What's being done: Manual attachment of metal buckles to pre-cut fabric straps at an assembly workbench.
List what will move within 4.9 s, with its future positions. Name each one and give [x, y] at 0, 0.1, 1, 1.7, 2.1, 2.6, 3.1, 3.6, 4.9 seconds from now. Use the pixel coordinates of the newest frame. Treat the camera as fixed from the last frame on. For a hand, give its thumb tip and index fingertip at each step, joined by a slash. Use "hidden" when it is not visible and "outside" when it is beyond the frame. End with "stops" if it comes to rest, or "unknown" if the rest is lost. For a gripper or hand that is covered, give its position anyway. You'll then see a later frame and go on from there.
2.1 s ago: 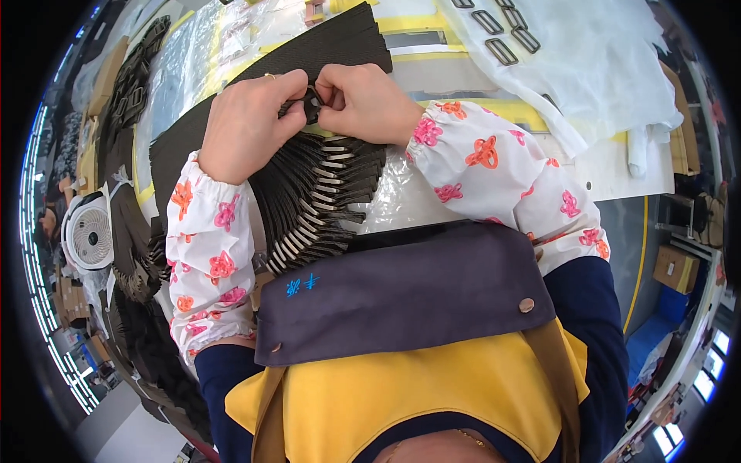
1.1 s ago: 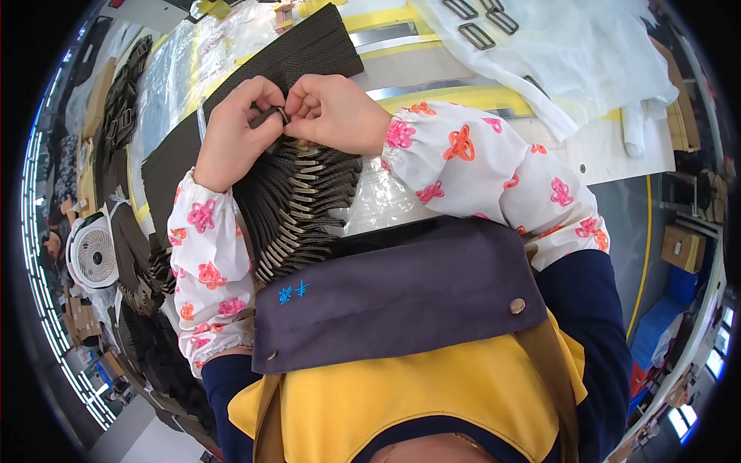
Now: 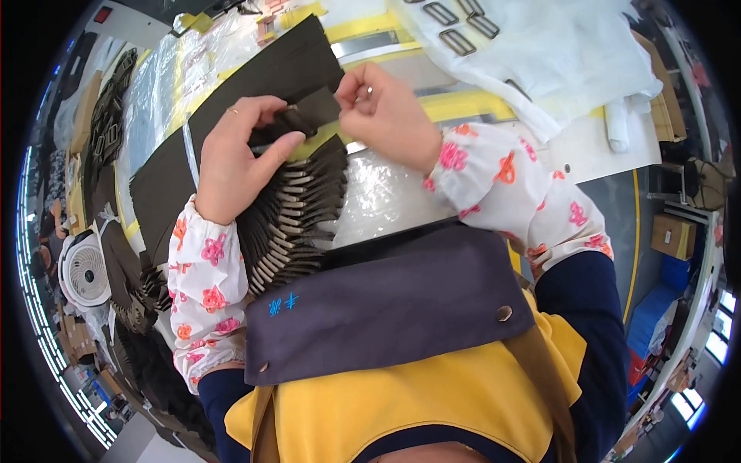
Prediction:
metal slide buckle: [457, 42] [457, 42] [457, 42] [459, 31] [389, 32] [309, 92] [281, 115] [267, 123] hidden
dark olive webbing strap: hidden hidden hidden [323, 107] [339, 119] [292, 109] [298, 113] [268, 131] hidden
left hand: [287, 132]/[275, 110] [301, 132]/[284, 113] [307, 159]/[299, 152] [284, 128]/[288, 117] [320, 115]/[323, 106] [274, 105]/[278, 98] [272, 118]/[273, 102] [259, 128]/[247, 126] [304, 111]/[313, 85]
right hand: [340, 117]/[339, 95] [341, 127]/[335, 101] [467, 39]/[480, 34] [468, 28]/[473, 22] [403, 25]/[391, 5] [321, 90]/[319, 90] [292, 98]/[293, 98] [283, 128]/[286, 124] [486, 26]/[494, 23]

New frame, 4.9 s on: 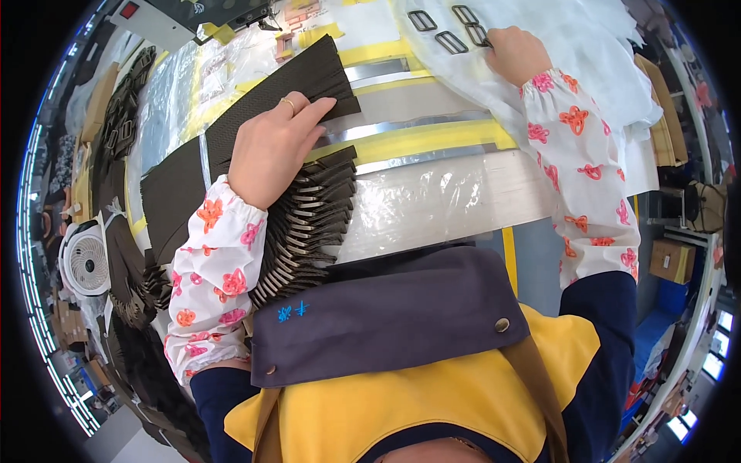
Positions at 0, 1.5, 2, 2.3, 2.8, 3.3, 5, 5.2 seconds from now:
metal slide buckle: [491, 46] [283, 127] [284, 140] [293, 149] hidden hidden hidden hidden
metal slide buckle: [452, 43] [452, 43] [452, 43] [452, 43] [450, 43] [421, 19] [285, 134] [290, 136]
dark olive webbing strap: [339, 109] [283, 143] [274, 139] [320, 140] hidden hidden hidden hidden
dark olive webbing strap: hidden hidden hidden hidden [337, 112] [343, 125] [275, 135] [308, 131]
left hand: [317, 129]/[326, 105] [271, 144]/[265, 141] [277, 141]/[266, 130] [309, 159]/[298, 144] [315, 141]/[325, 114] [328, 130]/[349, 109] [285, 131]/[275, 119] [300, 154]/[294, 135]
right hand: [493, 53]/[501, 51] [294, 130]/[301, 127] [296, 136]/[299, 133] [345, 125]/[349, 113] [456, 44]/[461, 35] [428, 19]/[433, 16] [296, 130]/[302, 124] [327, 123]/[333, 113]

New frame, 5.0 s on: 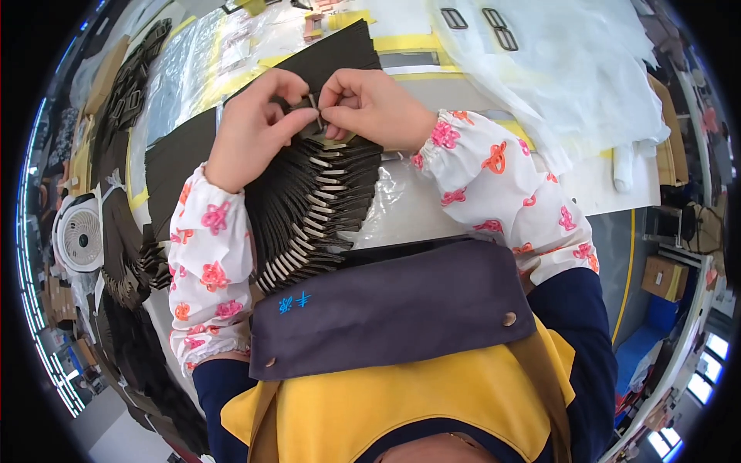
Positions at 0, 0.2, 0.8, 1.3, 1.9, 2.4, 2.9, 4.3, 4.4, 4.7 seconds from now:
metal slide buckle: [506, 39] [506, 39] [504, 36] [399, 70] [321, 101] [306, 109] [321, 105] hidden hidden hidden
metal slide buckle: [454, 19] [454, 19] [454, 19] [454, 19] [454, 19] [454, 19] [454, 19] [396, 61] [394, 63] [348, 78]
dark olive webbing strap: [301, 112] [338, 111] hidden hidden hidden hidden hidden hidden hidden hidden
dark olive webbing strap: hidden hidden [366, 89] [340, 91] [344, 103] [296, 122] [304, 107] hidden hidden hidden
dark olive webbing strap: hidden hidden hidden hidden hidden hidden hidden [369, 100] [367, 98] [325, 93]
left hand: [312, 109]/[304, 96] [327, 134]/[322, 114] [340, 109]/[350, 90] [320, 92]/[320, 85] [326, 106]/[332, 88] [289, 112]/[285, 113] [316, 110]/[306, 91] [351, 101]/[358, 91] [351, 100]/[358, 89] [318, 86]/[323, 79]
right hand: [324, 110]/[330, 105] [359, 105]/[365, 97] [502, 33]/[513, 30] [409, 68]/[407, 69] [341, 96]/[341, 91] [313, 112]/[319, 109] [328, 105]/[333, 101] [403, 59]/[393, 52] [401, 59]/[391, 53] [358, 71]/[352, 73]

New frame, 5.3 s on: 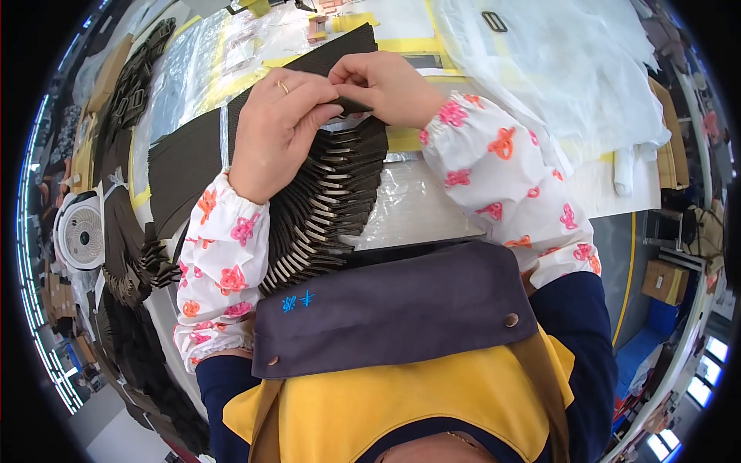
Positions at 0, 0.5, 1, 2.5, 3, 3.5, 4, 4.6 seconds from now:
metal slide buckle: [327, 94] [314, 105] [330, 107] hidden hidden hidden hidden hidden
metal slide buckle: [494, 22] [494, 22] [494, 22] [331, 90] [317, 95] [304, 99] hidden hidden
dark olive webbing strap: [347, 105] [304, 116] [346, 103] hidden hidden hidden hidden hidden
dark olive webbing strap: hidden hidden hidden [338, 95] [326, 98] [295, 111] [354, 110] [361, 106]
left hand: [328, 102]/[329, 90] [300, 109]/[286, 106] [332, 124]/[321, 111] [315, 80]/[321, 74] [309, 100]/[307, 94] [296, 104]/[289, 101] [347, 116]/[341, 103] [338, 86]/[342, 76]
right hand: [329, 88]/[331, 84] [313, 108]/[319, 108] [376, 79]/[377, 70] [338, 87]/[341, 75] [323, 90]/[326, 84] [312, 105]/[317, 102] [501, 87]/[501, 73] [548, 133]/[548, 123]

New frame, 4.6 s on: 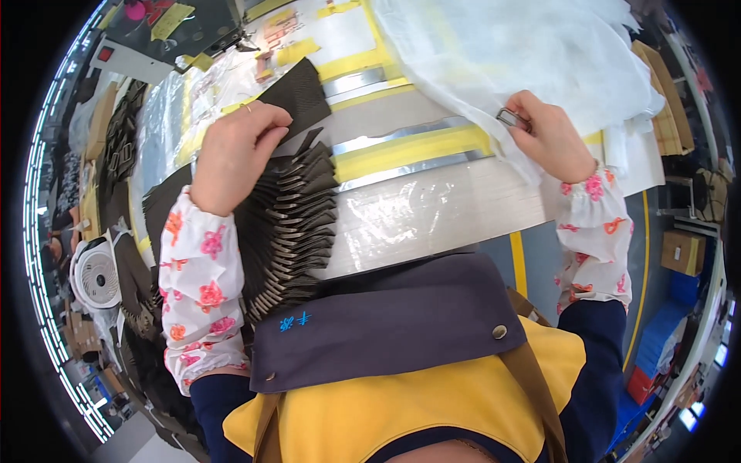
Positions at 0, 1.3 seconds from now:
metal slide buckle: [512, 119] [330, 94]
left hand: [282, 127]/[284, 117] [296, 131]/[295, 122]
right hand: [519, 125]/[518, 114] [352, 83]/[345, 71]

